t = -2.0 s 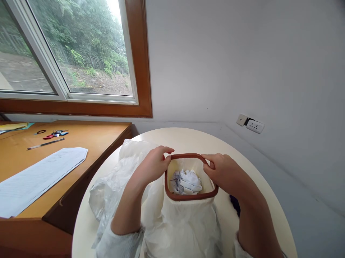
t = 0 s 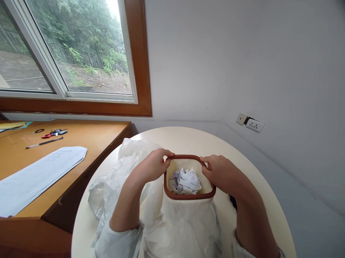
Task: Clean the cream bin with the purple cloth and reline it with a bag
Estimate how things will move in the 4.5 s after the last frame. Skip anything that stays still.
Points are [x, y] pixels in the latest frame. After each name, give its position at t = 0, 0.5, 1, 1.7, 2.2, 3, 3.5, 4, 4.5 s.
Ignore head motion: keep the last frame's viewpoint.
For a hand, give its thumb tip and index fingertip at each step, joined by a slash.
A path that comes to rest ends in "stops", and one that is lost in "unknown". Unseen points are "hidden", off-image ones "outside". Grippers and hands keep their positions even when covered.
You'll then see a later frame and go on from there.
brown bin rim ring: [190, 177] [189, 178] [190, 180] [190, 181] [190, 181] [190, 181] [190, 181] [189, 175] [187, 163]
cream bin lined with white bag: [189, 201] [189, 201] [189, 201] [189, 201] [189, 201] [189, 201] [189, 202] [188, 201] [186, 187]
left hand: [172, 159]/[177, 161] [176, 162]/[179, 163] [175, 183]/[176, 157] [173, 201]/[180, 157] [173, 200]/[179, 156] [174, 200]/[178, 156] [173, 200]/[179, 156] [176, 175]/[173, 159] [168, 156]/[168, 165]
right hand: [208, 168]/[208, 175] [206, 170]/[206, 176] [203, 189]/[199, 170] [206, 202]/[198, 166] [206, 202]/[197, 167] [204, 199]/[197, 168] [207, 204]/[197, 165] [209, 187]/[202, 161] [204, 177]/[196, 168]

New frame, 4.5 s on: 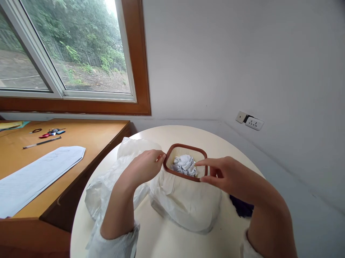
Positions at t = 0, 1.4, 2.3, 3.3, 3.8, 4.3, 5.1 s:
brown bin rim ring: [186, 162] [188, 145] [188, 141] [177, 140] stops
cream bin lined with white bag: [185, 186] [186, 161] [186, 157] [177, 155] stops
purple cloth: [242, 206] [242, 206] [242, 206] [242, 206] [235, 202] [171, 207] [163, 200]
left hand: [167, 155]/[167, 164] [152, 144]/[148, 148] [144, 139]/[138, 145] [144, 142]/[136, 146] [134, 141]/[124, 147] [130, 142]/[120, 148] [157, 149]/[151, 158]
right hand: [203, 176]/[195, 167] [198, 159]/[196, 157] [200, 151]/[198, 145] [195, 150]/[196, 139] [233, 210]/[236, 195] [168, 227]/[171, 198] [171, 193]/[169, 186]

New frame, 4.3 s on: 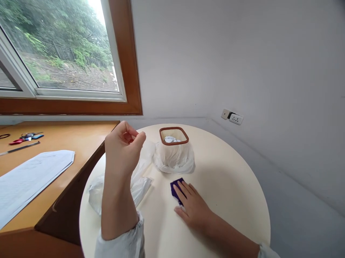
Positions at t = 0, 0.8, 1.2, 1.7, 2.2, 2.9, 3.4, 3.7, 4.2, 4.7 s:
purple cloth: [178, 190] [170, 185] [185, 183] [189, 179] [189, 179] [191, 180] [186, 179] [188, 188] [189, 189] [188, 196]
left hand: [145, 135]/[139, 140] [166, 141]/[161, 149] [182, 172]/[177, 166] [184, 177]/[182, 174] [181, 174]/[177, 175] [178, 172]/[176, 173] [176, 172]/[177, 173] [181, 175]/[181, 175] [184, 176]/[182, 179] [184, 180]/[182, 181]
right hand: [176, 209]/[174, 186] [174, 183]/[171, 177] [182, 179]/[181, 175] [185, 179]/[183, 173] [189, 177]/[188, 176] [188, 181]/[190, 182] [189, 174]/[189, 180] [188, 179]/[188, 181] [189, 179]/[185, 174] [193, 184]/[186, 186]

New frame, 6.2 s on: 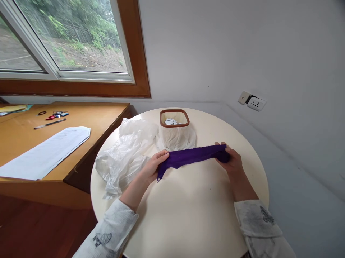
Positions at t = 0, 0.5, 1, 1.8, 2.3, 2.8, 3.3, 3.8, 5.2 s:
purple cloth: [191, 156] [192, 158] [194, 155] [193, 156] [182, 165] [178, 168] [175, 168] [177, 165] [165, 173]
left hand: [171, 154]/[168, 158] [176, 159]/[171, 161] [166, 151]/[163, 156] unknown
right hand: [225, 148]/[224, 149] [216, 145]/[218, 147] [225, 142]/[223, 146] [222, 143]/[221, 140] [192, 150]/[192, 141] [181, 159]/[179, 148] [182, 162]/[178, 151] [186, 163]/[181, 150] [172, 182]/[170, 179]

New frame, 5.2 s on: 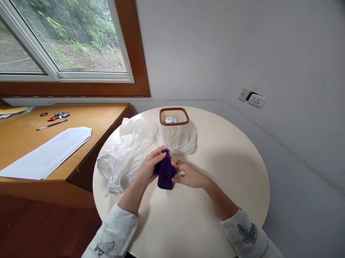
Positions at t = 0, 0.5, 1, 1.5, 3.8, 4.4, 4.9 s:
purple cloth: [165, 171] [174, 153] [174, 150] [177, 154] hidden [172, 180] [179, 179]
left hand: [167, 153]/[168, 156] [156, 145]/[158, 147] [157, 145]/[159, 146] [160, 146]/[162, 146] unknown
right hand: [173, 179]/[170, 176] [188, 156]/[188, 155] [190, 152]/[192, 157] [194, 147]/[195, 153] [178, 166]/[180, 167] [176, 186]/[170, 182] [181, 174]/[173, 171]

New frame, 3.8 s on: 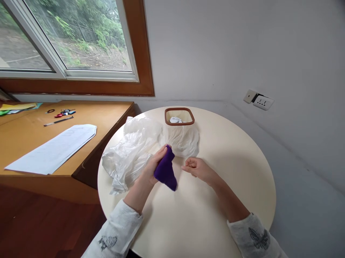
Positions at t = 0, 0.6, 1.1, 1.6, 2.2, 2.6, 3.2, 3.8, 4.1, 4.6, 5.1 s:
purple cloth: hidden [177, 180] [184, 180] [189, 166] [184, 165] [183, 160] [183, 162] [171, 167] [166, 169] [166, 165] [162, 165]
right hand: [183, 167]/[184, 167] [181, 186]/[175, 182] [187, 174]/[179, 171] [190, 162]/[185, 157] [190, 159]/[188, 160] [192, 158]/[187, 152] [194, 166]/[194, 170] [185, 171]/[176, 170] [179, 175]/[171, 170] [181, 168]/[177, 164] [195, 176]/[200, 181]

